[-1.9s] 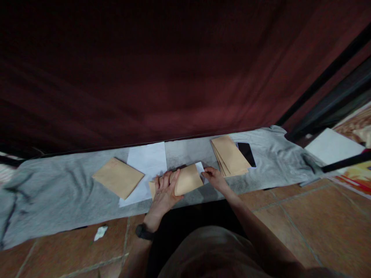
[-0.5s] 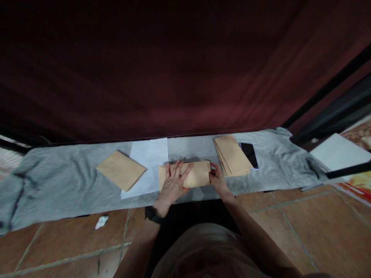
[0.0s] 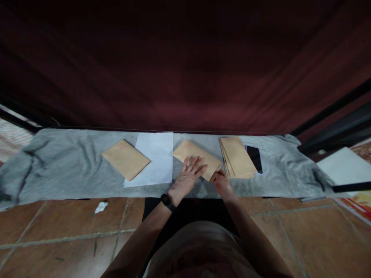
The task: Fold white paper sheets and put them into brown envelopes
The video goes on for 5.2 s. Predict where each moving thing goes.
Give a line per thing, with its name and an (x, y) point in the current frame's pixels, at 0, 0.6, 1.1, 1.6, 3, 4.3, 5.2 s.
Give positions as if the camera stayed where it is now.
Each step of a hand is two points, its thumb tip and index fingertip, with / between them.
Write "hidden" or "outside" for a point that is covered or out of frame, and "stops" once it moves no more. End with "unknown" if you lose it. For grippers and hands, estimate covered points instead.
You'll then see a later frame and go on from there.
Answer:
left hand: (192, 176)/(208, 167) (192, 178)/(206, 166) (188, 177)/(200, 167) (193, 167)/(198, 159) (204, 163)/(206, 154) (205, 172)/(209, 164) (199, 152)/(200, 142)
right hand: (211, 171)/(210, 167) (205, 172)/(206, 171) (206, 176)/(204, 175) (210, 179)/(205, 170) stops

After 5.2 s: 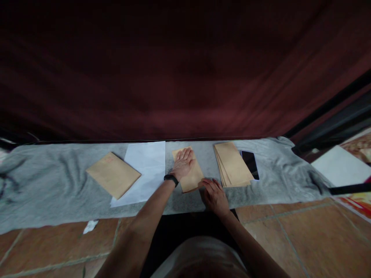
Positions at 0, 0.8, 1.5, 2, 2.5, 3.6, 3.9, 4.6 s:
left hand: (193, 161)/(194, 151) (197, 175)/(200, 165) (200, 189)/(204, 178) (193, 191)/(199, 185) (186, 195)/(193, 188) (189, 195)/(195, 188) (189, 195)/(194, 190) (188, 194)/(192, 190)
right hand: (207, 192)/(200, 183) (207, 191)/(200, 184) (207, 191)/(200, 185) (206, 190)/(200, 185) (198, 185)/(192, 180) (184, 162)/(182, 153) (181, 169)/(178, 159) (191, 187)/(184, 181)

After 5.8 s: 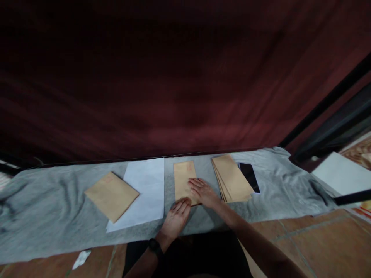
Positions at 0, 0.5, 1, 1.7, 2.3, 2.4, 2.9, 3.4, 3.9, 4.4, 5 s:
left hand: (186, 212)/(192, 204) (186, 211)/(193, 204) (190, 213)/(194, 208) (190, 215)/(194, 210) (189, 203)/(193, 196) (192, 198)/(195, 188) (197, 177)/(195, 167) (198, 189)/(199, 177) (198, 198)/(201, 186) (197, 203)/(202, 192) (194, 211)/(202, 200)
right hand: (192, 191)/(187, 185) (188, 175)/(186, 166) (180, 179)/(178, 169) (182, 195)/(175, 190) (199, 219)/(192, 207) (199, 219)/(192, 207) (199, 218)/(191, 206) (201, 218)/(192, 208) stops

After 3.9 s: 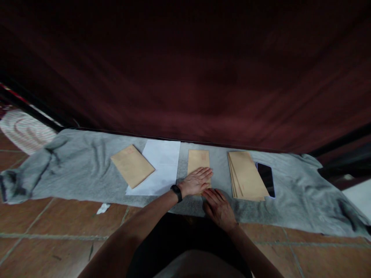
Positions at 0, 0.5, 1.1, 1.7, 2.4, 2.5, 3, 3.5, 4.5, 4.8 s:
left hand: (208, 186)/(213, 175) (207, 190)/(213, 181) (203, 196)/(212, 189) (202, 197)/(208, 192) (201, 193)/(209, 191) (200, 194)/(208, 190) (206, 186)/(211, 177) (210, 168)/(210, 157) (208, 191)/(211, 179) (205, 197)/(210, 185)

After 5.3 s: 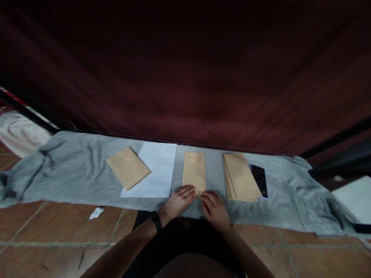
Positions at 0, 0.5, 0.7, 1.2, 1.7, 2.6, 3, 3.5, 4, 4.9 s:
right hand: (204, 204)/(198, 199) (203, 195)/(197, 187) (203, 187)/(198, 180) (202, 189)/(197, 182) (200, 172)/(198, 163) (202, 189)/(198, 179) (202, 199)/(198, 188) (204, 198)/(198, 191) (203, 195)/(198, 192) (195, 171)/(193, 162)

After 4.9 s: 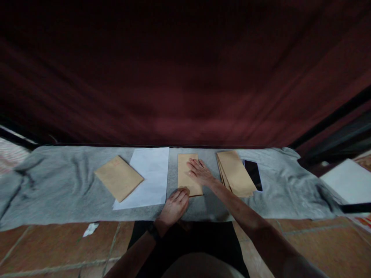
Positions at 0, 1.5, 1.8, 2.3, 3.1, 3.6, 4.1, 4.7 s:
left hand: (187, 201)/(192, 195) (186, 199)/(190, 194) (187, 199)/(191, 194) (185, 198)/(190, 193) (184, 203)/(190, 195) (185, 208)/(190, 196) (184, 207)/(188, 195) (191, 208)/(193, 193)
right hand: (190, 173)/(187, 165) (192, 198)/(187, 192) (198, 198)/(193, 195) (199, 194)/(196, 194) (187, 211)/(187, 196) (190, 211)/(188, 196) (198, 209)/(196, 195) (201, 208)/(200, 194)

